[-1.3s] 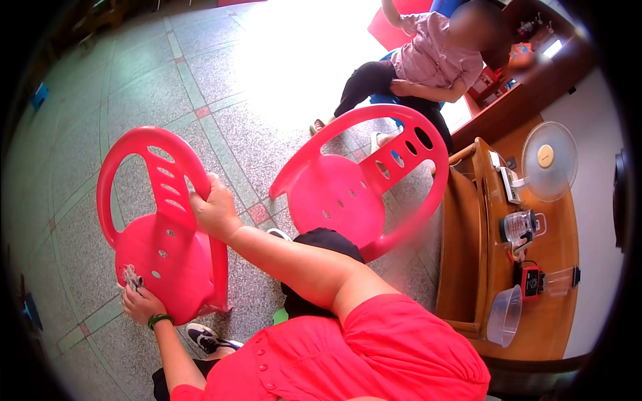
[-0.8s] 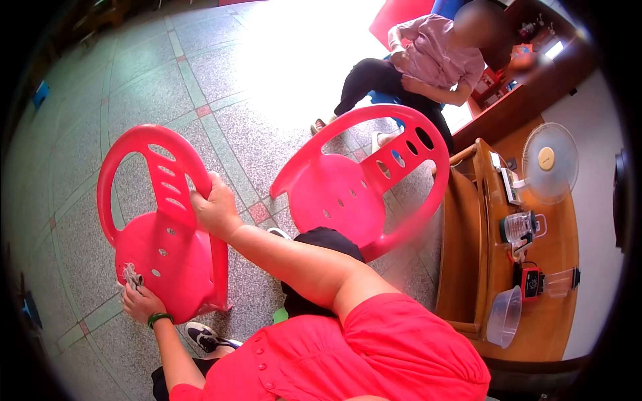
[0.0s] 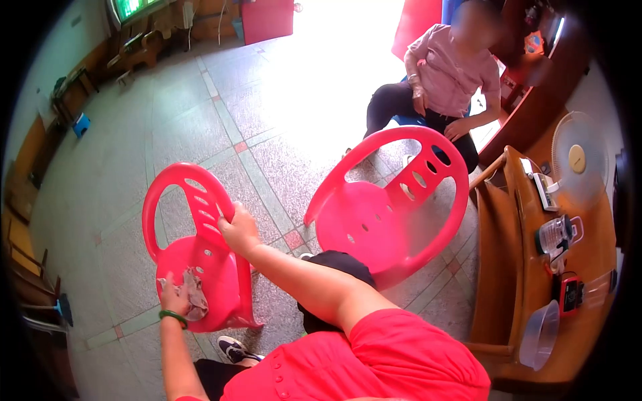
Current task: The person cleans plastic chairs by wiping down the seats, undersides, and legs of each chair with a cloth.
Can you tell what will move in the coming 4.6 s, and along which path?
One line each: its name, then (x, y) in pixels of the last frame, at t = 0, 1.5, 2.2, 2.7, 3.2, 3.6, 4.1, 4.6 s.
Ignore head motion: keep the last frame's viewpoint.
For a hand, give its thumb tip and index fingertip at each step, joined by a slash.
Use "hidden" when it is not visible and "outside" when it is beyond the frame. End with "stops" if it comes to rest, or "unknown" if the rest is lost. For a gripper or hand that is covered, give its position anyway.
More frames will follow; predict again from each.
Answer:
red plastic chair: (204, 261) (201, 258) (194, 261) (192, 258) (186, 257) (185, 255) (183, 258) (179, 256)
grey cleaning cloth: (191, 294) (181, 291) (181, 287) (181, 280) (158, 267) (151, 251) (214, 249) (211, 230)
left hand: (181, 286)/(168, 273) (209, 307)/(211, 303) (199, 302)/(183, 282) (184, 278)/(179, 278) (166, 269)/(160, 271) (168, 248)/(157, 250) (215, 246)/(218, 242) (216, 239)/(208, 227)

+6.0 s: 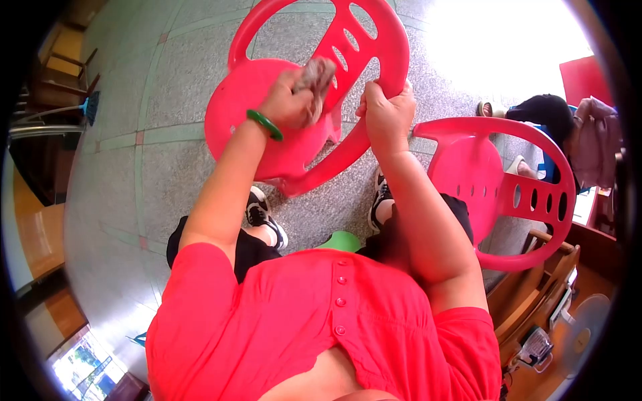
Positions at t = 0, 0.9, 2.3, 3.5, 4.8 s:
red plastic chair: (276, 95) (290, 123) (295, 97) (267, 112) (292, 140)
grey cleaning cloth: (317, 80) (335, 63) outside (221, 96) (368, 132)
left hand: (316, 99)/(324, 78) (320, 75)/(328, 56) outside (211, 85)/(207, 95) (371, 156)/(386, 135)
right hand: (371, 87)/(376, 86) (360, 84)/(364, 81) (352, 99)/(362, 93) (354, 95)/(360, 87) (417, 68)/(362, 68)

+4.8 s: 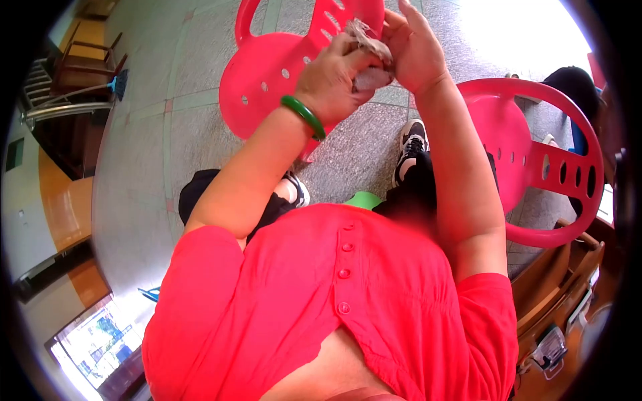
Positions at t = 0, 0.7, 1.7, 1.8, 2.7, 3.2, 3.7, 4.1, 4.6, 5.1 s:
red plastic chair: (296, 66) (298, 71) (348, 50) (348, 50) (345, 50) (343, 58) (341, 61) (317, 62) (347, 48) (348, 29)
grey cleaning cloth: (369, 58) (292, 135) (337, 97) (326, 104) (313, 88) (308, 168) (308, 175) (301, 177) (309, 167) (318, 144)
left hand: (375, 84)/(387, 59) (296, 164)/(303, 147) (327, 125)/(340, 105) (313, 135)/(327, 120) (326, 112)/(331, 99) (304, 173)/(314, 160) (313, 162)/(315, 150) (306, 169)/(295, 145) (321, 150)/(323, 140) (331, 112)/(336, 121)
right hand: outside/(355, 1) (388, 10)/(378, 5) (432, 33)/(426, 45) (431, 33)/(426, 45) (431, 33)/(428, 42) (428, 29)/(428, 38) (365, 112)/(372, 111) (356, 91)/(355, 95) (378, 53)/(380, 59) (353, 81)/(365, 77)

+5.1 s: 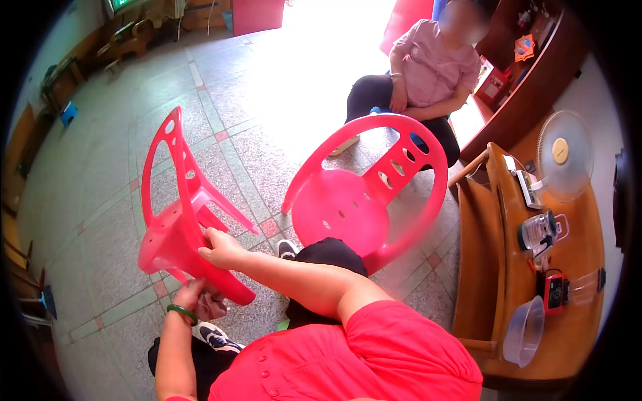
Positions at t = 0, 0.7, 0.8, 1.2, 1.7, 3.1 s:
red plastic chair: (181, 216) (163, 219) (165, 223) (174, 240) stops
grey cleaning cloth: (210, 304) (200, 286) (198, 288) (201, 292) (133, 266) (164, 301)
left hand: (203, 277)/(211, 282) (189, 260)/(191, 259) (187, 263)/(191, 263) (190, 272)/(195, 273) (117, 260)/(124, 249) (154, 297)/(158, 285)
right hand: (201, 249)/(208, 241) (195, 240)/(201, 235) (193, 243)/(198, 237) (199, 242)/(203, 241) (199, 233)/(201, 234) (199, 228)/(201, 230)

